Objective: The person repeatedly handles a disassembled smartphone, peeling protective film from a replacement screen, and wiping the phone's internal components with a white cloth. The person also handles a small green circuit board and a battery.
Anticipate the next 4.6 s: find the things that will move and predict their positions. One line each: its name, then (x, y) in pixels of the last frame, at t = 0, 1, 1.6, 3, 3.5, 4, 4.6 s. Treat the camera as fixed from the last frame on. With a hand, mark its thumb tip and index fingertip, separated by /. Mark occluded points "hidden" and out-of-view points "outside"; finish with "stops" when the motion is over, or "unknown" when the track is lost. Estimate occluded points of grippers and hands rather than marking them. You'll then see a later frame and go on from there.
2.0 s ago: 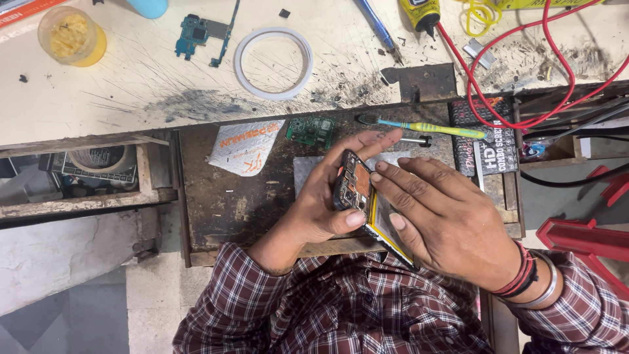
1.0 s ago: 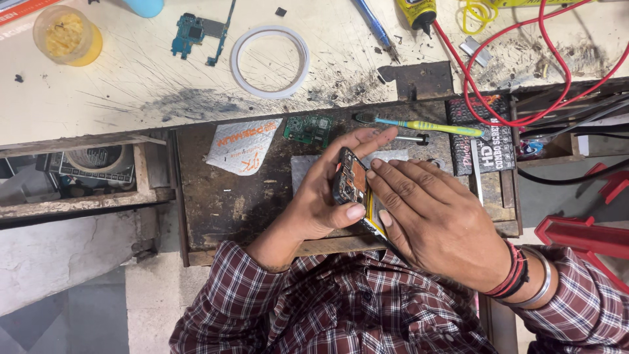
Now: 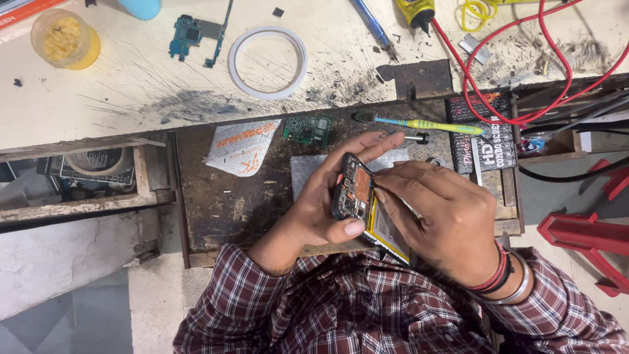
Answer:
disassembled black smartphone: (371, 206) (373, 206) (376, 204) (371, 202) (374, 206) (375, 205) (375, 193)
left hand: (360, 225)/(377, 133) (362, 225)/(379, 133) (371, 223)/(383, 130) (369, 220)/(377, 133) (370, 225)/(378, 132) (371, 228)/(378, 133) (358, 242)/(357, 157)
right hand: (383, 192)/(385, 176) (384, 188)/(388, 175) (386, 187)/(389, 173) (391, 212)/(381, 178) (395, 210)/(381, 181) (392, 204)/(387, 178) (405, 210)/(402, 191)

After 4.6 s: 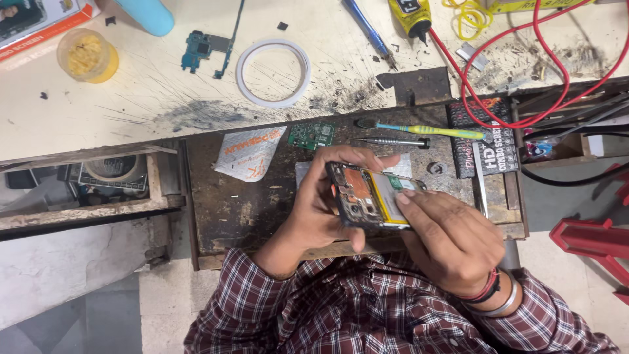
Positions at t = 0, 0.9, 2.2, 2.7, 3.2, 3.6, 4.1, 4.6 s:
disassembled black smartphone: (378, 198) (371, 225) (341, 180) (337, 186) (343, 177) (355, 167) (369, 165) (356, 169)
left hand: (361, 245)/(360, 162) (360, 220)/(350, 188) (330, 166)/(333, 157) (326, 174)/(326, 161) (337, 160)/(335, 151) (351, 151)/(349, 140) (364, 146)/(364, 135) (352, 151)/(352, 142)
right hand: (409, 214)/(405, 196) (407, 232)/(404, 212) (374, 183)/(365, 173) (368, 190)/(359, 183) (372, 176)/(364, 170) (388, 164)/(379, 158) (403, 160)/(394, 157) (388, 167)/(379, 163)

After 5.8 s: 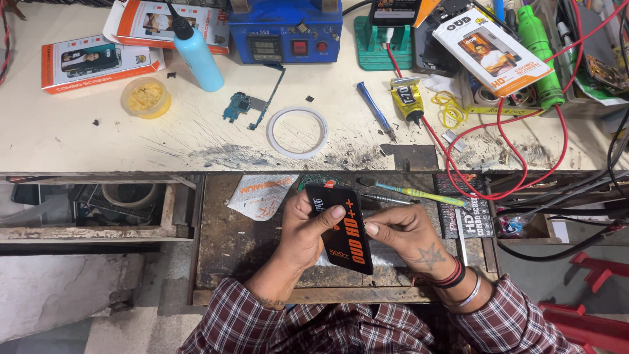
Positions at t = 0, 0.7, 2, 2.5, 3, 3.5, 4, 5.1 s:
right hand: (369, 229)/(363, 227) (367, 229)/(361, 227) (370, 230)/(363, 226) (372, 233)/(365, 229) (371, 234)/(364, 231) (370, 235)/(364, 232) (371, 235)/(363, 231) (360, 246)/(356, 232)

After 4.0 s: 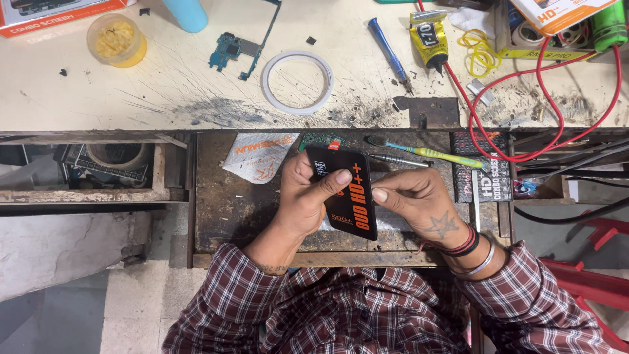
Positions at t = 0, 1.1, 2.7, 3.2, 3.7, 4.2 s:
right hand: (377, 196)/(369, 192) (365, 207)/(361, 192) (368, 203)/(360, 195) stops

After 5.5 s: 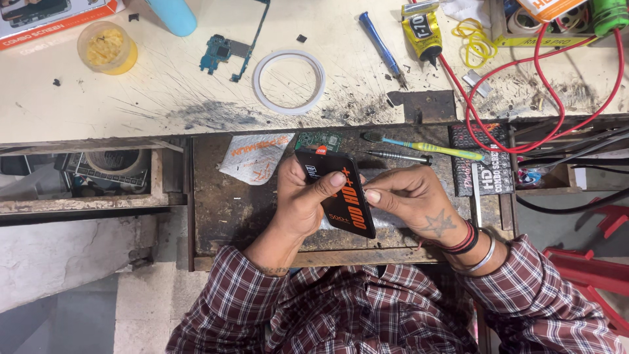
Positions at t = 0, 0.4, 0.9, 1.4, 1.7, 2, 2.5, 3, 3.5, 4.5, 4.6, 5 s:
disassembled black smartphone: (338, 193) (337, 193) (337, 193) (336, 194) (337, 195) (337, 194) (349, 192) (380, 198) (390, 226) (398, 237) stops
left hand: (342, 175)/(343, 169) (341, 176)/(341, 169) (339, 175)/(339, 167) (339, 177)/(337, 167) (339, 177)/(338, 168) (340, 177)/(339, 169) (345, 196)/(338, 152) (348, 215)/(350, 172) (358, 229)/(362, 197) (367, 240)/(368, 206) stops
right hand: (370, 198)/(363, 192) (369, 198)/(363, 192) (368, 198)/(362, 193) (367, 199)/(361, 192) (368, 200)/(361, 193) (370, 197)/(361, 192) (375, 210)/(377, 191) (405, 217)/(397, 206) (397, 258)/(388, 224) (397, 267)/(382, 221) (397, 267)/(382, 222) (400, 270)/(383, 226)

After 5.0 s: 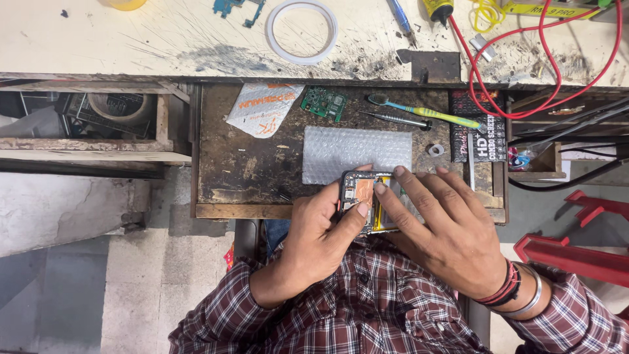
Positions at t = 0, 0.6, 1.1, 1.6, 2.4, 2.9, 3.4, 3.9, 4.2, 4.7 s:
disassembled black smartphone: (393, 203) (389, 205) (390, 206) (392, 217) (392, 219) (395, 225) stops
left hand: (365, 204)/(368, 173) (362, 207)/(364, 173) (363, 205)/(368, 174) (371, 214)/(378, 185) (369, 215)/(378, 187) (379, 220)/(385, 205) (378, 219)/(384, 206) (377, 221)/(386, 194) stops
right hand: (392, 233)/(380, 187) (387, 233)/(375, 189) (392, 225)/(390, 186) (414, 218)/(387, 200) (412, 215)/(388, 201) (426, 219)/(386, 206) (407, 224)/(397, 207) (396, 222)/(402, 204) (397, 217)/(403, 203) (397, 215)/(404, 203)

